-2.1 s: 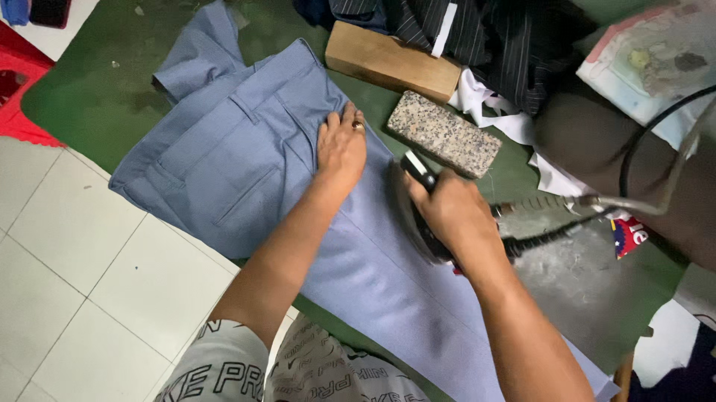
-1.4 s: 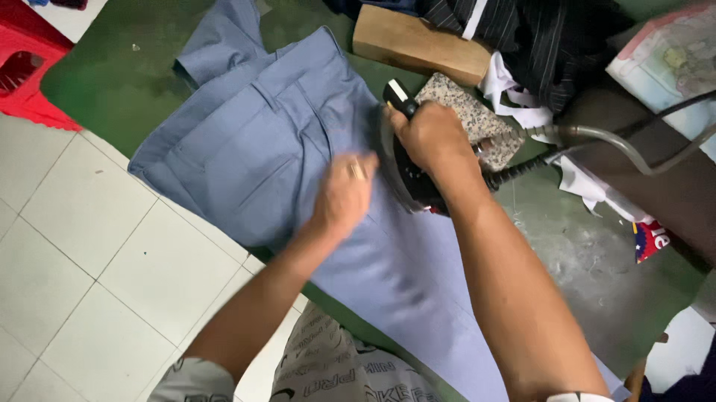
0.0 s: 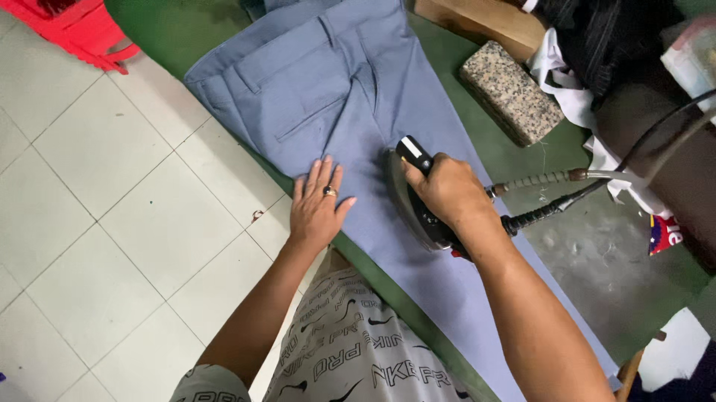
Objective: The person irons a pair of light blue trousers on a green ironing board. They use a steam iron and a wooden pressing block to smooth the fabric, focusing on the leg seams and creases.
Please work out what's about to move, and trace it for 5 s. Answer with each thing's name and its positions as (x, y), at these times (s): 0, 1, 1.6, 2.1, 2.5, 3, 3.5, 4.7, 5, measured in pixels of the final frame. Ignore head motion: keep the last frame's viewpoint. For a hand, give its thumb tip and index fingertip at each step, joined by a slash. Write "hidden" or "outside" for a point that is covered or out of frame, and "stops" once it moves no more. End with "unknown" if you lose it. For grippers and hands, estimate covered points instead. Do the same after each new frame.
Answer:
black steam iron: (434, 203) (397, 183) (404, 196) (389, 210) (361, 215) (353, 215) (344, 217) (428, 286) (407, 276)
left hand: (354, 200)/(340, 168) (315, 175)/(296, 182) (288, 168)/(286, 175) (309, 174)/(301, 193) (298, 171)/(293, 177) (282, 197)/(279, 198) (281, 231)/(278, 231) (370, 218)/(383, 180) (368, 212)/(380, 178)
right hand: (402, 163)/(431, 178) (388, 120)/(405, 156) (393, 144)/(406, 180) (344, 186)/(381, 190) (309, 209)/(344, 204) (298, 215)/(334, 208) (292, 214)/(327, 206) (385, 269)/(421, 263) (366, 253)/(400, 259)

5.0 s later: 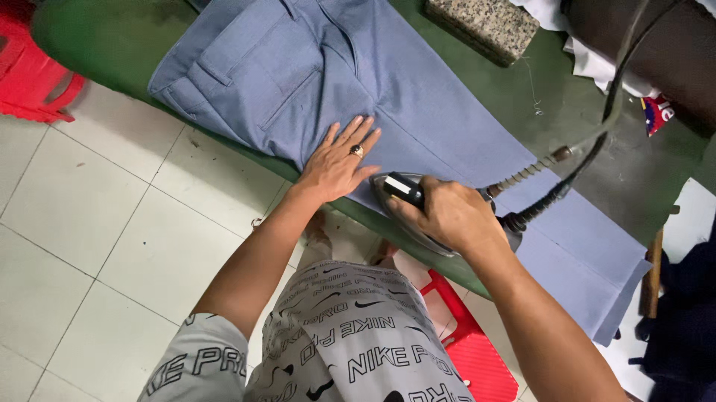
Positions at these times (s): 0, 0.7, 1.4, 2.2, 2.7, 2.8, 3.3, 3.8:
black steam iron: (439, 214) (387, 197) (363, 190) (362, 191) (364, 191) (363, 192) (395, 210) (466, 234)
left hand: (376, 172)/(378, 134) (307, 197)/(315, 182) (284, 213)/(284, 214) (281, 199)/(282, 198) (291, 167)/(282, 168) (293, 165)/(285, 167) (292, 186)/(289, 187) (337, 201)/(335, 195)
right hand: (393, 204)/(425, 202) (341, 200)/(369, 188) (312, 196)/(343, 181) (310, 197)/(341, 183) (310, 197)/(341, 183) (310, 198)/(339, 183) (348, 217)/(373, 202) (415, 248)/(442, 227)

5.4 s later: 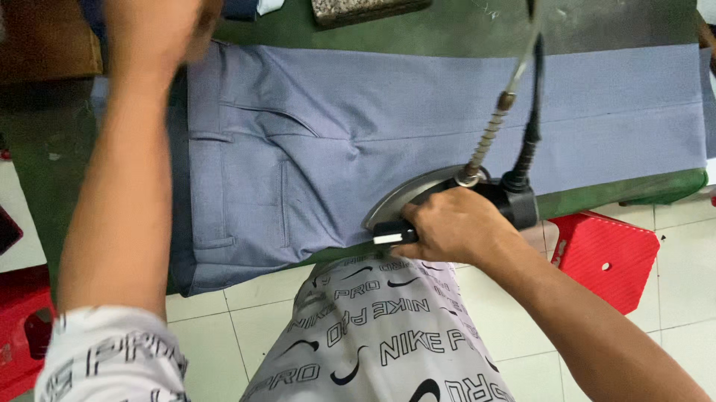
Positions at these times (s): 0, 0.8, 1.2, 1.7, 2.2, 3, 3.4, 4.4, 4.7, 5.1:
black steam iron: (450, 210) (468, 210) (595, 186) (629, 173) (642, 166) (469, 131) (414, 150) (437, 206) (423, 221) (446, 216)
wooden pressing block: hidden (394, 161) (486, 181) (520, 194) (551, 197) (447, 234) (421, 258) (332, 305) (347, 286) (341, 264)
right hand: (400, 253)/(417, 224) (448, 230)/(453, 234) (563, 221)/(569, 212) (592, 202)/(598, 191) (603, 184)/(605, 166) (429, 158)/(435, 144) (388, 187)/(392, 173) (403, 232)/(409, 217) (404, 247)/(407, 242) (395, 224)/(417, 200)

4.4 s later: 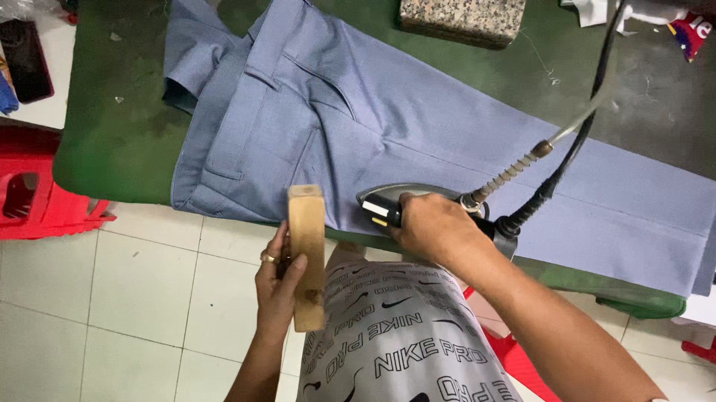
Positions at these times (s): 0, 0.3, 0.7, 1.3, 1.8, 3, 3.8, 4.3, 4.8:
black steam iron: (434, 220) (416, 230) (438, 231) (389, 187) (408, 182) (469, 172) (590, 240) (590, 242) (521, 225)
wooden pressing block: (307, 257) (323, 248) (329, 229) (321, 196) (338, 181) (384, 206) (449, 142) (450, 148) (443, 143)
left hand: (302, 257)/(285, 224) (320, 248)/(301, 215) (326, 226)/(310, 190) (317, 185)/(308, 155) (340, 169)/(325, 139) (394, 201)/(374, 160) (458, 175)/(483, 145) (464, 173)/(482, 137) (453, 172)/(477, 133)
right hand: (394, 229)/(405, 220) (389, 245)/(393, 243) (391, 217)/(419, 208) (385, 133)/(401, 165) (390, 132)/(415, 153) (448, 122)/(475, 141) (582, 198)/(598, 230) (569, 210)/(585, 224) (476, 237)/(486, 220)

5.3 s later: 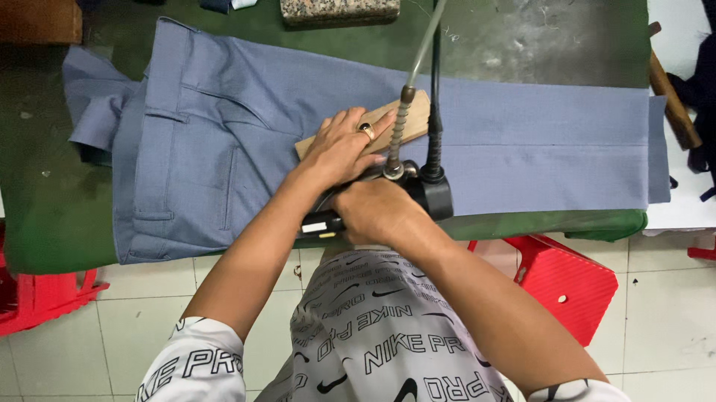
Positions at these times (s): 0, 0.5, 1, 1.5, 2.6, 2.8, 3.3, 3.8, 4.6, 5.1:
black steam iron: (375, 209) (381, 218) (457, 207) (521, 204) (532, 210) (528, 224) (582, 189) (572, 106) (577, 178) (511, 200)
wooden pressing block: (364, 131) (364, 135) (368, 142) (354, 213) (365, 225) (356, 223) (400, 210) (475, 210) (377, 161) (363, 172)
left hand: (380, 159)/(393, 116) (385, 160)/(393, 118) (387, 169)/(394, 129) (371, 236)/(380, 208) (379, 249)/(398, 224) (372, 248)/(389, 224) (416, 236)/(437, 211) (486, 237)/(517, 214) (396, 187)/(408, 152) (379, 197)/(396, 164)
right hand: (352, 229)/(356, 218) (360, 245)/(364, 234) (420, 235)/(425, 220) (488, 233)/(493, 218) (488, 239)/(516, 218) (494, 254)/(518, 240) (550, 194)/(570, 183) (540, 109)/(568, 100) (525, 204)/(559, 180) (466, 234)/(496, 215)

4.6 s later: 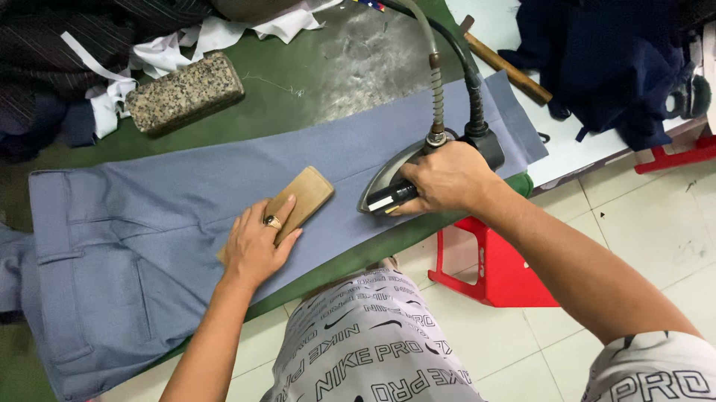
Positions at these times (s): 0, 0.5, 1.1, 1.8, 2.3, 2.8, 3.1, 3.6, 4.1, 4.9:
black steam iron: (430, 175) (389, 213) (446, 204) (518, 192) (533, 155) (504, 131) (492, 124) (494, 125) (495, 124) (496, 131)
wooden pressing block: (276, 217) (267, 231) (302, 229) (382, 209) stops
left hand: (298, 235)/(294, 201) (286, 249)/(287, 216) (321, 249)/(326, 219) (400, 228)/(412, 196) (414, 149)/(410, 152) (406, 143)/(403, 147) (385, 145)/(387, 153) (422, 153)/(414, 158) (376, 128)/(375, 135) (407, 147)/(405, 152)
right hand: (398, 213)/(419, 181) (361, 258)/(383, 230) (439, 223)/(445, 218) (504, 220)/(516, 211) (522, 160)/(533, 144) (479, 133)/(490, 121) (471, 123)/(482, 115) (474, 120)/(483, 114) (476, 119)/(483, 113) (475, 126)/(485, 119)

